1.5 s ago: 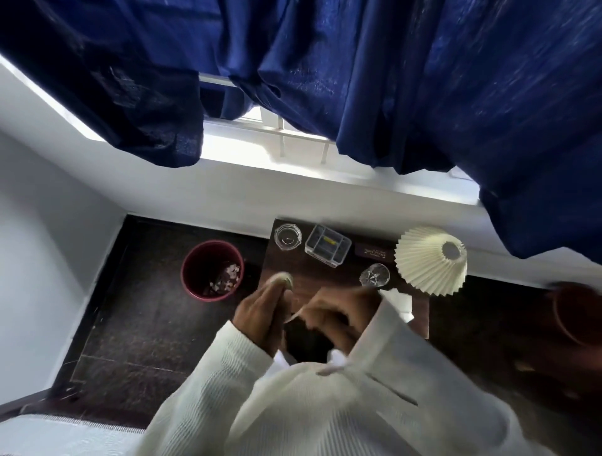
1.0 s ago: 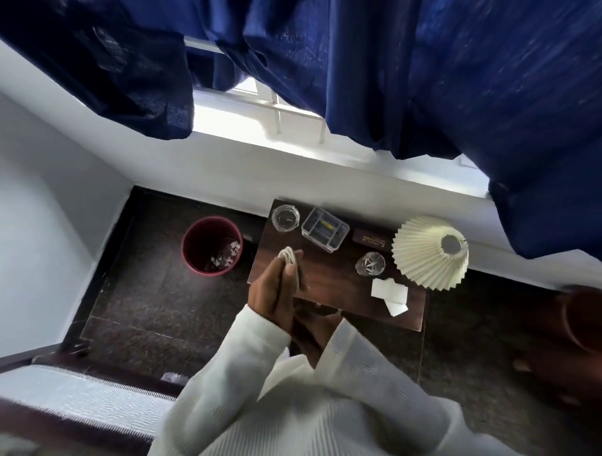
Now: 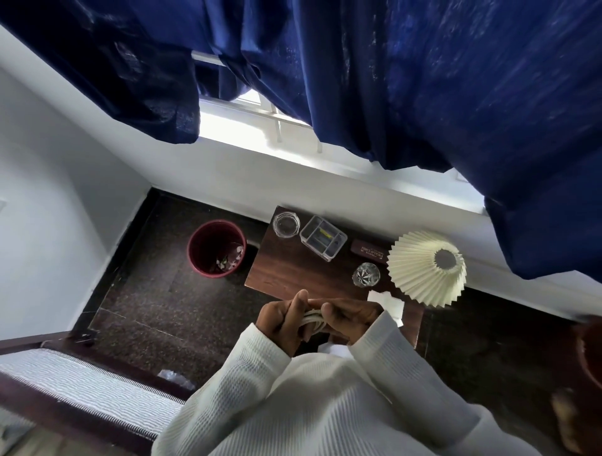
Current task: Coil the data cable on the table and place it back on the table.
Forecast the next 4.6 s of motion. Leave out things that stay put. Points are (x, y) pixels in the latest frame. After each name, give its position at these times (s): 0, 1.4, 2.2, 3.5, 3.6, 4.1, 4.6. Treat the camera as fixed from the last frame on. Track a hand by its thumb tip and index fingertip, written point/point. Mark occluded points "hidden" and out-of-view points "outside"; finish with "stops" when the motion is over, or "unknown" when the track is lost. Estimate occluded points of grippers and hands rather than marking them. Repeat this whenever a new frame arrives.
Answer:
white data cable: (313, 322) (331, 324) (305, 271) (305, 260) stops
left hand: (307, 288)/(309, 327) (315, 293)/(324, 309) (300, 270)/(299, 266) (302, 261)/(299, 248) (303, 260)/(298, 247) (310, 266)/(303, 251) (315, 273)/(303, 255)
right hand: (319, 307)/(306, 298) (325, 340)/(327, 313) (310, 269)/(311, 266) (303, 260)/(315, 264) (307, 265)/(319, 267) (353, 292)/(364, 294) (352, 294)/(365, 294)

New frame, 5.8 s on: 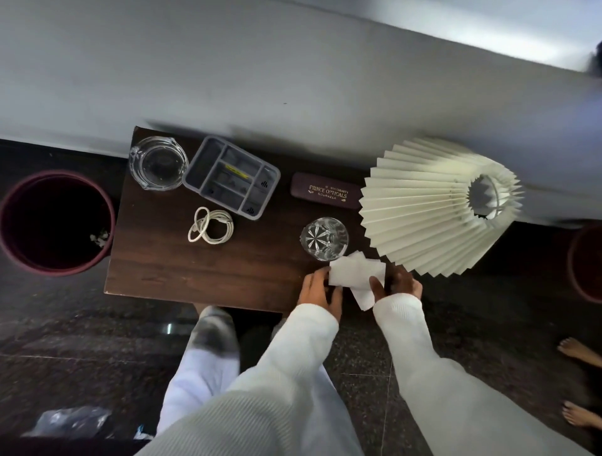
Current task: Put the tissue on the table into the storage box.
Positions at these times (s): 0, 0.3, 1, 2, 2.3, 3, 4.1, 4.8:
folded white tissue: (357, 273) (359, 280) (331, 310) (283, 166) (281, 169) (284, 152) (269, 174) (269, 174)
folded white tissue: (364, 299) (364, 299) (364, 299) (364, 299) (364, 299) hidden hidden (355, 288)
gray compartment storage box: (231, 177) (231, 177) (231, 177) (231, 177) (232, 177) (231, 164) stops
left hand: (338, 288)/(331, 272) (341, 277)/(335, 272) (306, 288)/(298, 282) (191, 154)/(188, 147) (191, 169)/(195, 161) (197, 162)/(197, 161) (252, 215)/(266, 220) (329, 288)/(331, 284)
right hand: (371, 276)/(386, 271) (362, 280)/(375, 273) (342, 320)/(358, 309) (287, 186)/(294, 188) (283, 187)/(293, 186) (294, 165)/(309, 158) (276, 187)/(291, 163) (365, 289)/(371, 278)

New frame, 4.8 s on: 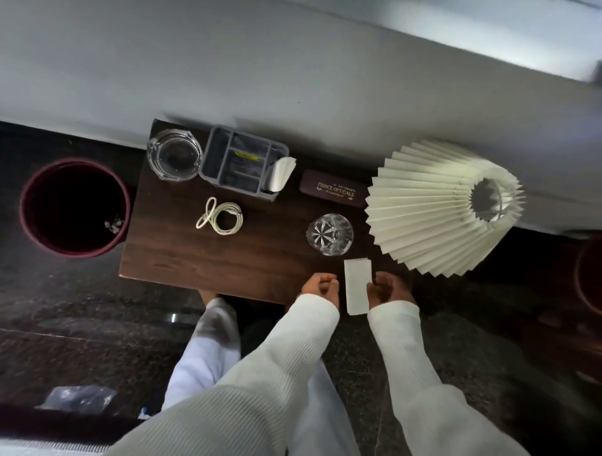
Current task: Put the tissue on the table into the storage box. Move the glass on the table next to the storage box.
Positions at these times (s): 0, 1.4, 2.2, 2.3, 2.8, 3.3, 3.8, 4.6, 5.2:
folded white tissue: (357, 285) (234, 164) (220, 158) (220, 158) (220, 158) (220, 158) (220, 158) hidden hidden
clear drinking glass: (330, 234) (330, 234) (330, 234) (330, 234) (330, 234) (331, 235) (313, 246) (128, 152) (150, 137)
left hand: (332, 284)/(334, 280) (216, 157)/(225, 165) (212, 195)/(231, 201) (212, 203)/(226, 204) (280, 257)/(284, 242) (324, 258)/(314, 213) (309, 269)/(302, 225) (148, 196)/(127, 142) (166, 170)/(154, 128)
right hand: (367, 286)/(374, 276) (247, 174)/(254, 170) (228, 157)/(235, 160) (224, 163)/(232, 165) (321, 288)/(320, 283) (324, 261)/(349, 225) (308, 272)/(324, 234) (135, 190)/(156, 136) (160, 165)/(172, 123)

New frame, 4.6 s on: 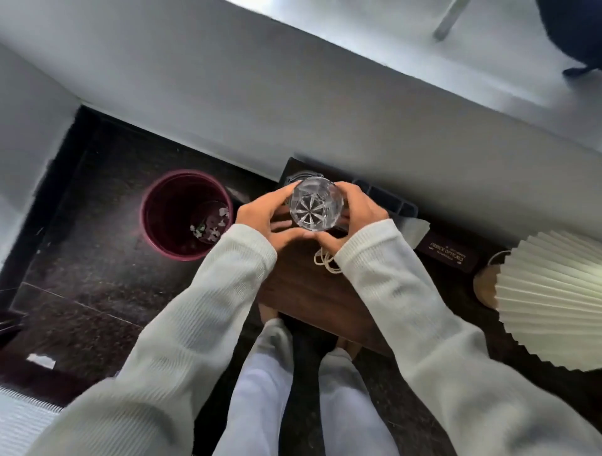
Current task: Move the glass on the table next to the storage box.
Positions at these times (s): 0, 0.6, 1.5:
clear drinking glass: (315, 204) (305, 180) (303, 182)
left hand: (308, 239)/(298, 188) (307, 210)/(301, 171) (306, 213)/(293, 166)
right hand: (306, 234)/(330, 190) (307, 206)/(323, 171) (307, 208)/(325, 162)

